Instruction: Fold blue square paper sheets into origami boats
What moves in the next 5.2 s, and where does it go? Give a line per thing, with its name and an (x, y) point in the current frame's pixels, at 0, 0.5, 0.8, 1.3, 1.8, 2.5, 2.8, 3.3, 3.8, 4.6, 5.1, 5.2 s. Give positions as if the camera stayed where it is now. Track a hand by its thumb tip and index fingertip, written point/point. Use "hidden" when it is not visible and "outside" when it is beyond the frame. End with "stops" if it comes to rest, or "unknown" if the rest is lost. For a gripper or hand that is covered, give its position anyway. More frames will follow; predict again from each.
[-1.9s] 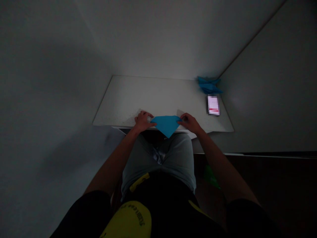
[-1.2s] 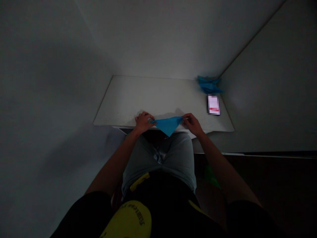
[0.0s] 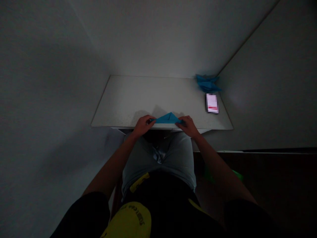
blue folded paper sheet: (168, 119) (168, 112) (168, 113) (168, 112) (169, 113) (168, 112) (168, 113) (160, 112) (164, 115) (165, 119) stops
left hand: (155, 121)/(156, 120) (156, 116)/(156, 115) (158, 121)/(157, 118) (157, 118)/(155, 118) (158, 119)/(156, 117) (159, 119)/(156, 119) (160, 121)/(157, 119) (159, 120)/(155, 110) (159, 121)/(161, 117) (158, 118)/(160, 112) (160, 123)/(164, 119) (159, 123)/(163, 119)
right hand: (175, 123)/(177, 121) (179, 113)/(181, 114) (177, 117)/(177, 113) (177, 116)/(177, 112) (176, 117)/(178, 111) (177, 113)/(179, 111) (178, 111)/(179, 110) (163, 120)/(161, 115) (169, 121)/(167, 115) (172, 116)/(169, 112) (168, 124)/(165, 119) (168, 124)/(165, 120)

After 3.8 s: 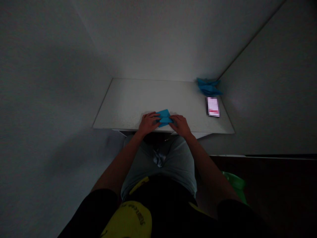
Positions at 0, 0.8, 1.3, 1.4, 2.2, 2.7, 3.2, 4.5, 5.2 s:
right hand: (169, 123)/(168, 118) (172, 119)/(170, 115) (169, 126)/(166, 122) (169, 127)/(166, 123) (172, 120)/(170, 115) (170, 122)/(169, 114) (169, 123)/(167, 119) (173, 123)/(172, 123) (175, 119)/(175, 118)

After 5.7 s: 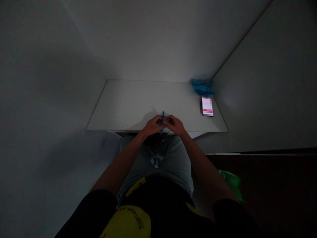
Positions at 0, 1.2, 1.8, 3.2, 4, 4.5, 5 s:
left hand: (166, 125)/(164, 121) (167, 126)/(163, 119) (167, 125)/(164, 118) (164, 127)/(165, 114) (163, 120)/(162, 112) (163, 118)/(162, 119) (160, 114)/(161, 114)
right hand: (163, 122)/(164, 120) (166, 121)/(165, 118) (167, 122)/(166, 117) (163, 120)/(164, 120) (169, 118)/(170, 116) (166, 120)/(168, 112) (167, 115)/(166, 118)

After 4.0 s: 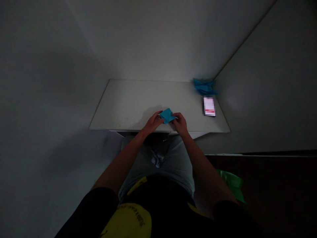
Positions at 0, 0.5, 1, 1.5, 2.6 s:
blue folded paper sheet: (167, 116) (166, 117) (165, 117) (164, 122) (167, 113)
left hand: (165, 119)/(164, 112) (164, 118)/(163, 118) (162, 114)/(163, 114) (164, 116)/(163, 115) (150, 108)/(152, 111)
right hand: (171, 118)/(171, 116) (167, 120)/(170, 112) (169, 115)/(167, 117) (167, 117)/(166, 120) (179, 112)/(179, 114)

